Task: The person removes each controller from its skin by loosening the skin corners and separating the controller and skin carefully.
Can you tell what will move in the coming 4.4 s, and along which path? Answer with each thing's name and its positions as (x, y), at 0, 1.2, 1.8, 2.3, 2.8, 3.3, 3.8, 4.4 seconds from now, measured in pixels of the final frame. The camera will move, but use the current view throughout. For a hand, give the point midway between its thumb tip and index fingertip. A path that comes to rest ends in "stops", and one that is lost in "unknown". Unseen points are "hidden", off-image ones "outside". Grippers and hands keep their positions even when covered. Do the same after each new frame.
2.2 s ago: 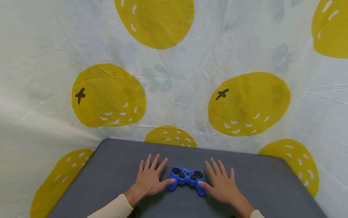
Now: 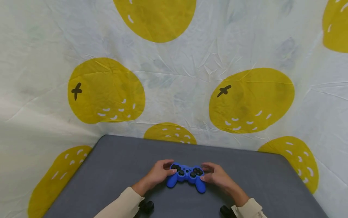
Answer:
game controller in blue skin: (186, 174) (188, 173) (189, 171) (189, 170) (189, 168) (189, 166) (190, 163) (190, 162)
left hand: (179, 167) (180, 168) (181, 166) (181, 165) (182, 163) (181, 161) (182, 159) (181, 157)
right hand: (204, 172) (204, 173) (205, 171) (205, 170) (205, 168) (206, 166) (207, 163) (207, 162)

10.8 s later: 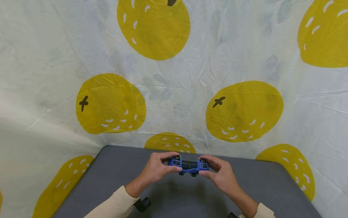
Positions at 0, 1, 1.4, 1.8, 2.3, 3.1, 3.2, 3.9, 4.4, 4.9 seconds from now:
left hand: (184, 163) (186, 168) (185, 168) (185, 167) (184, 168) (184, 166) (184, 166) (183, 170) stops
right hand: (203, 166) (205, 170) (205, 170) (205, 169) (204, 171) (205, 170) (204, 170) (203, 173) stops

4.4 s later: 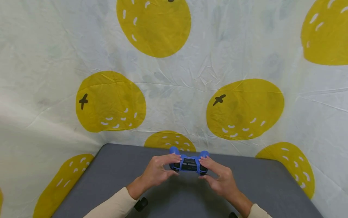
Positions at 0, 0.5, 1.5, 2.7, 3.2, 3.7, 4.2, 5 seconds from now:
game controller in blue skin: (189, 163) (189, 163) (187, 164) (187, 169) (186, 169) (186, 171) stops
left hand: (184, 169) (184, 170) (183, 171) (181, 175) (180, 176) stops
right hand: (204, 172) (204, 172) (202, 173) (202, 177) (200, 178) (200, 179) (200, 178) (200, 182)

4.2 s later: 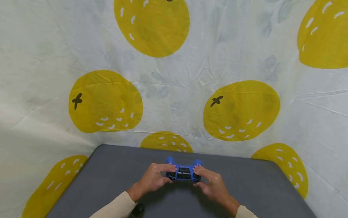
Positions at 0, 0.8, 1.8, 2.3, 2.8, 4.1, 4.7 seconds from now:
right hand: (197, 180) (197, 183) (197, 183) (196, 182) (196, 181) (194, 176) (191, 174)

